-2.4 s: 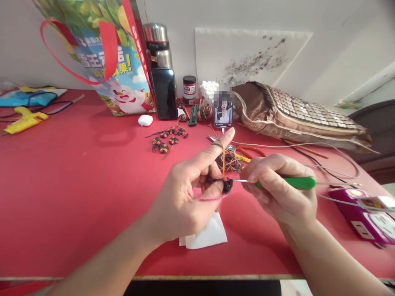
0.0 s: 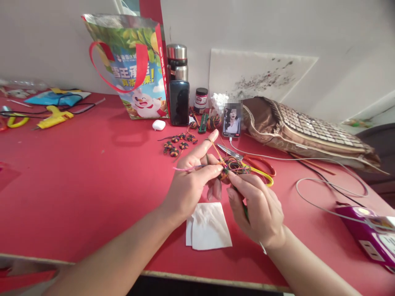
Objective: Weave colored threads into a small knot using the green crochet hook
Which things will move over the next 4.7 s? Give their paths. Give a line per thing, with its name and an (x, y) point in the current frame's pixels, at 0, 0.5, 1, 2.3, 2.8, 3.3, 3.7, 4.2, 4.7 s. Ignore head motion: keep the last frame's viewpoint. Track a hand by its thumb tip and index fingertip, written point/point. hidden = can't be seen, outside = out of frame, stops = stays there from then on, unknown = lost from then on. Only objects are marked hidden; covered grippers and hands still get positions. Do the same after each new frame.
green crochet hook: (246, 213) (240, 211) (268, 205) (271, 183) (258, 174) (265, 173) (269, 176) (260, 181) (258, 185)
small multicolored crocheted knot: (225, 173) (224, 172) (217, 172) (231, 180) (232, 169) (233, 171) (230, 172) (231, 167) (225, 176)
left hand: (227, 164)/(218, 129) (228, 164)/(222, 131) (220, 172)/(243, 139) (234, 175)/(246, 144) (237, 167)/(240, 142) (228, 157)/(240, 155) (221, 168)/(237, 152) (230, 161)/(229, 142) (227, 171)/(238, 143)
right hand: (230, 188)/(225, 173) (227, 186)/(220, 173) (242, 186)/(231, 184) (262, 169)/(253, 179) (255, 161)/(246, 170) (262, 161)/(251, 168) (259, 164)/(248, 169) (253, 166)/(242, 165) (246, 180)/(236, 175)

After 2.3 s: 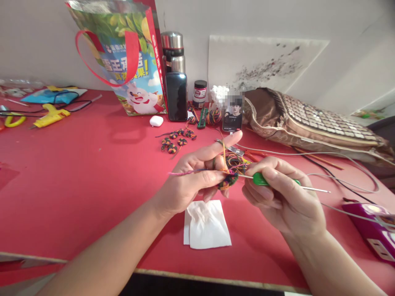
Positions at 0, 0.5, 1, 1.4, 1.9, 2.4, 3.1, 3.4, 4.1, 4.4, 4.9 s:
green crochet hook: (272, 182) (257, 172) (266, 171) (270, 174) (260, 180) (257, 184) (262, 179) (252, 180) (262, 187) (256, 178) (253, 194)
small multicolored crocheted knot: (228, 179) (229, 167) (231, 168) (227, 170) (229, 164) (222, 175) (233, 168) (230, 170) (235, 173) (228, 167) (223, 168)
left hand: (231, 174)/(245, 139) (234, 165)/(238, 137) (225, 154)/(238, 151) (217, 166)/(234, 148) (227, 158)/(227, 138) (224, 169)/(235, 138) (241, 168)/(239, 142) (238, 164)/(236, 143) (241, 170)/(237, 140) (234, 163)/(231, 140) (227, 162)/(224, 135)
right hand: (262, 167)/(252, 178) (254, 158)/(245, 168) (262, 157)/(250, 165) (259, 161)/(246, 166) (253, 163)/(241, 163) (244, 179)/(234, 173) (260, 172)/(238, 190) (251, 170)/(235, 195) (255, 176)/(235, 193) (242, 172)/(235, 168) (236, 186)/(224, 182)

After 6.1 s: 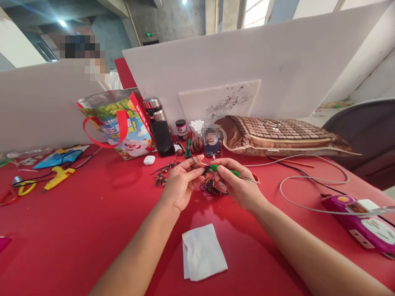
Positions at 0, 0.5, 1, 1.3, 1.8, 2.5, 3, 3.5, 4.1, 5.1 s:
green crochet hook: (225, 171) (226, 174) (226, 180) (228, 179) (225, 182) (227, 180) stops
small multicolored crocheted knot: (207, 171) (207, 173) (207, 178) (210, 177) (211, 180) (209, 178) stops
left hand: (205, 169)/(203, 157) (209, 172)/(204, 160) (207, 172)/(200, 160) (212, 173)/(202, 156) (212, 173)/(202, 157) (208, 172)/(200, 155) (205, 171)/(196, 153) stops
right hand: (217, 165)/(212, 165) (220, 168)/(217, 172) (218, 173)/(216, 177) (220, 173)/(218, 175) (218, 173)/(215, 174) stops

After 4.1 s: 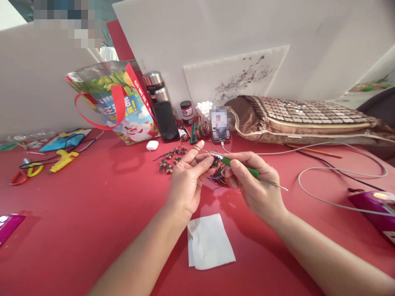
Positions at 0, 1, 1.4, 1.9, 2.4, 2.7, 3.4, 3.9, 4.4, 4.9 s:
green crochet hook: (241, 168) (241, 167) (241, 166) (243, 166) (241, 172) (240, 174) (242, 170) (244, 169) (248, 169) (254, 167)
left hand: (212, 156)/(201, 138) (214, 157)/(202, 137) (212, 157)/(199, 136) (209, 156)/(196, 133) (212, 160)/(202, 139) (219, 162)/(208, 138) (216, 161)/(209, 141) (213, 160)/(205, 141) (209, 159)/(203, 141) (211, 164)/(210, 146)
right hand: (231, 161)/(226, 161) (232, 161)/(226, 160) (232, 161)/(226, 160) (234, 160)/(226, 158) (233, 165)/(225, 165) (232, 166)/(225, 168) (233, 163)/(225, 162) (235, 163)/(228, 161) (238, 163)/(233, 161) (245, 162)/(238, 162)

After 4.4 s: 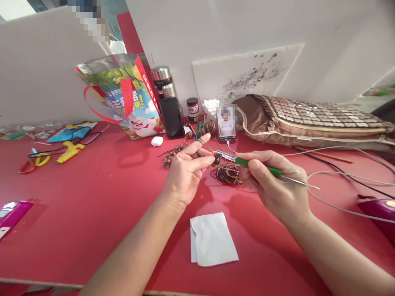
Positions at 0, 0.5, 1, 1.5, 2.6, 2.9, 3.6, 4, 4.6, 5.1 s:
green crochet hook: (259, 167) (265, 165) (262, 162) (260, 165) (262, 162) (261, 163) (261, 165) (267, 169) stops
small multicolored crocheted knot: (217, 160) (218, 165) (228, 165) (230, 165) (231, 162) (229, 163) (230, 163) (233, 166) stops
left hand: (217, 155)/(211, 138) (219, 161)/(218, 142) (231, 160)/(222, 142) (232, 158)/(220, 134) (231, 155)/(217, 132) (227, 149)/(216, 131) (226, 151)/(220, 137) (228, 152)/(225, 141) (229, 155)/(221, 132) (232, 158)/(221, 132)
right hand: (249, 160)/(242, 158) (256, 160)/(247, 160) (261, 149)/(245, 158) (255, 152)/(242, 156) (261, 151)/(240, 155) (256, 153)/(237, 157) (262, 152)/(238, 158) (246, 163)/(240, 164) (250, 161)/(242, 163) (250, 161)/(241, 163)

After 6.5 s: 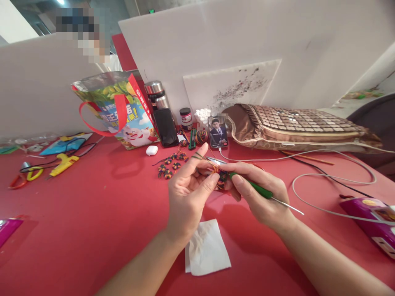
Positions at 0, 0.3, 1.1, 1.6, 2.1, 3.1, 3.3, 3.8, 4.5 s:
green crochet hook: (251, 185) (251, 184) (249, 180) (247, 180) (247, 178) (249, 178) (249, 179) (252, 180) (258, 178)
small multicolored crocheted knot: (220, 178) (220, 176) (218, 175) (218, 175) (215, 173) (209, 172) (208, 173) (208, 174) (211, 179)
left hand: (220, 171)/(212, 147) (215, 167)/(204, 144) (216, 164)/(205, 147) (219, 166)/(207, 148) (214, 166)/(205, 150) (208, 163)/(202, 150) (207, 164)/(202, 150) (207, 164)/(206, 154) (214, 170)/(216, 156)
right hand: (231, 175)/(219, 168) (231, 178)/(226, 177) (233, 173)/(227, 171) (231, 174)/(226, 172) (233, 173)/(227, 170) (232, 174)/(226, 170) (230, 175)/(224, 169) (230, 177)/(225, 173) (235, 176)/(233, 176)

